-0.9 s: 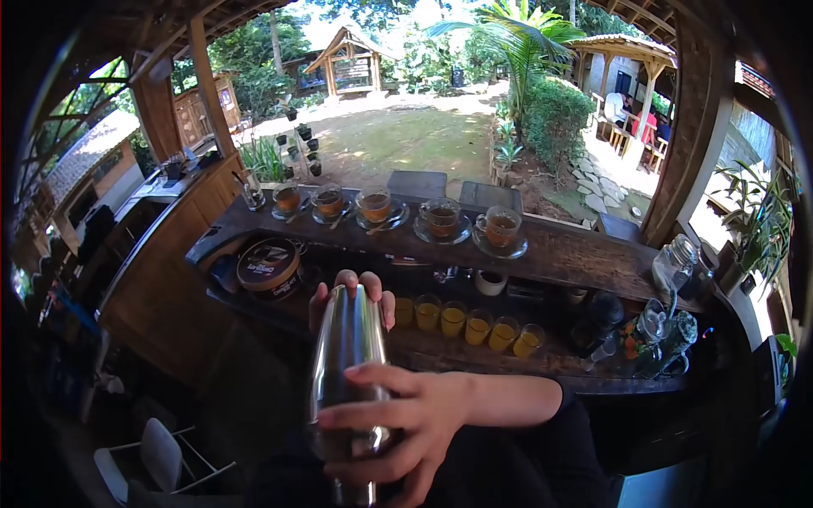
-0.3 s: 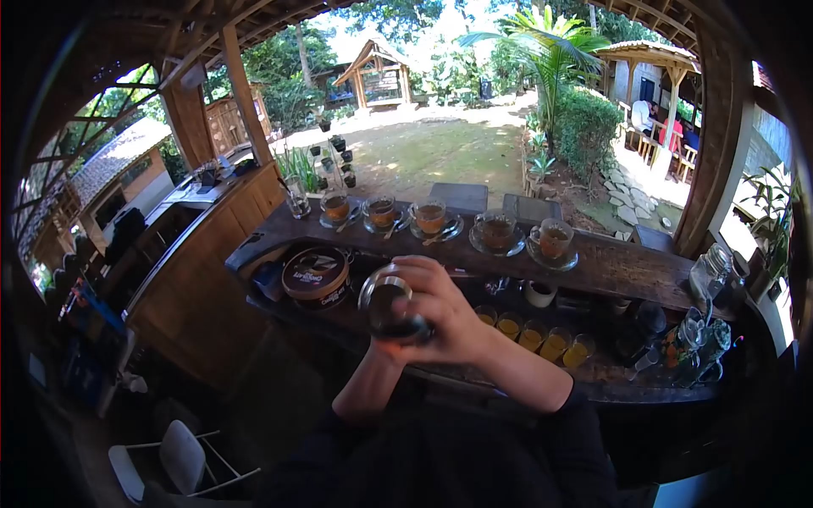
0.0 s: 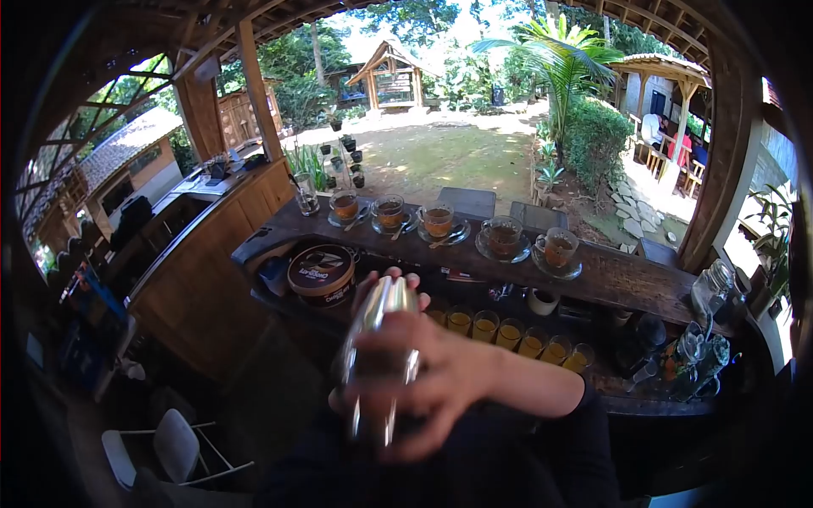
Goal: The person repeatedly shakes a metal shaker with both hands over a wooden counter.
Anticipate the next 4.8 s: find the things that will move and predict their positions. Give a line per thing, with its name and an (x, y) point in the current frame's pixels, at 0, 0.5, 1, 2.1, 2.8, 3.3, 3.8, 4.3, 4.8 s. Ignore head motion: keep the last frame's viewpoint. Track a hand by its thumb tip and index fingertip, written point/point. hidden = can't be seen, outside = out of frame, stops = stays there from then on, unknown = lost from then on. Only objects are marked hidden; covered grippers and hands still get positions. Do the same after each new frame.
stainless steel cocktail shaker: (382, 356) (456, 332) (526, 325) (516, 413) (425, 306) (449, 314) (527, 398) (567, 440) (555, 430)
left hand: (370, 274)/(396, 270) (443, 300)/(455, 279) (498, 306)/(522, 298) (471, 335)/(497, 327) (395, 304)/(414, 293) (423, 307)/(445, 300) (493, 337)/(514, 331) (521, 367)/(543, 362) (516, 340)/(534, 347)
right hand: (392, 419)/(384, 434) (472, 383)/(468, 372) (541, 371)/(563, 319) (539, 459)/(554, 484) (425, 371)/(418, 348) (442, 378)/(452, 338) (553, 459)/(575, 461) (592, 482)/(624, 487) (583, 481)/(601, 499)

